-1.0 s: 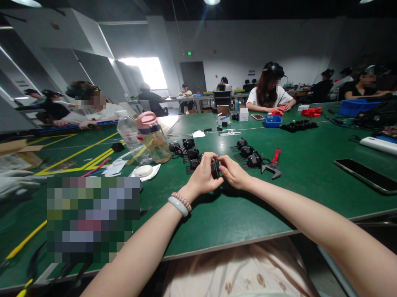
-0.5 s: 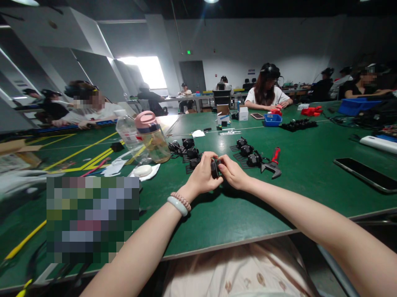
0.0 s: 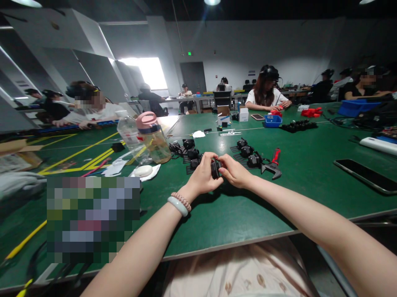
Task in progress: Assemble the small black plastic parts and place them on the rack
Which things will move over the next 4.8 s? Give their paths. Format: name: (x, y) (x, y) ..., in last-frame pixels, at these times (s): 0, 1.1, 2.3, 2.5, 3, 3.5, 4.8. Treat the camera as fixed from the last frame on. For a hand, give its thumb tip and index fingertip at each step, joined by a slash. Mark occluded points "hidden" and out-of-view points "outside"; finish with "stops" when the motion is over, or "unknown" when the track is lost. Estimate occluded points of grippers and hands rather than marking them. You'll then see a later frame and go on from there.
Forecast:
left hand: (220, 177)/(219, 159) (221, 180)/(224, 164) (221, 183)/(226, 167) (221, 184)/(226, 168) (221, 184)/(225, 168) (218, 179)/(221, 162) (221, 183)/(224, 168)
right hand: (220, 171)/(216, 161) (221, 165)/(220, 171) (222, 165)/(224, 178) (221, 165)/(226, 181) (221, 165)/(226, 181) (223, 164)/(218, 154) (215, 178)/(214, 156)

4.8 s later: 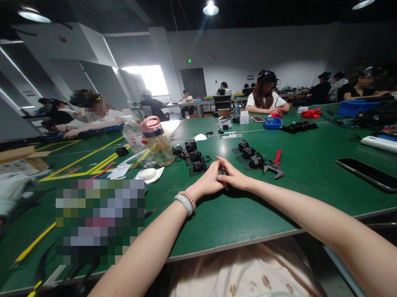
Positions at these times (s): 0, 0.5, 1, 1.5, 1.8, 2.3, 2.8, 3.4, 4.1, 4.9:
right hand: (219, 179)/(217, 157) (227, 180)/(221, 172) (225, 180)/(223, 168) (224, 178)/(224, 170) (224, 178)/(224, 170) (224, 178)/(223, 170) (223, 176)/(223, 170) (222, 173)/(222, 171) (222, 171)/(223, 171) (221, 168)/(224, 173)

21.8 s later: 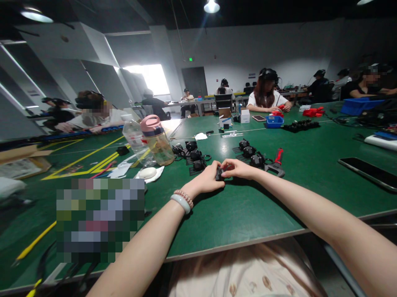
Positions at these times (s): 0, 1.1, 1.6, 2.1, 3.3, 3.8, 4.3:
right hand: (224, 177)/(223, 170) (223, 166)/(224, 171) stops

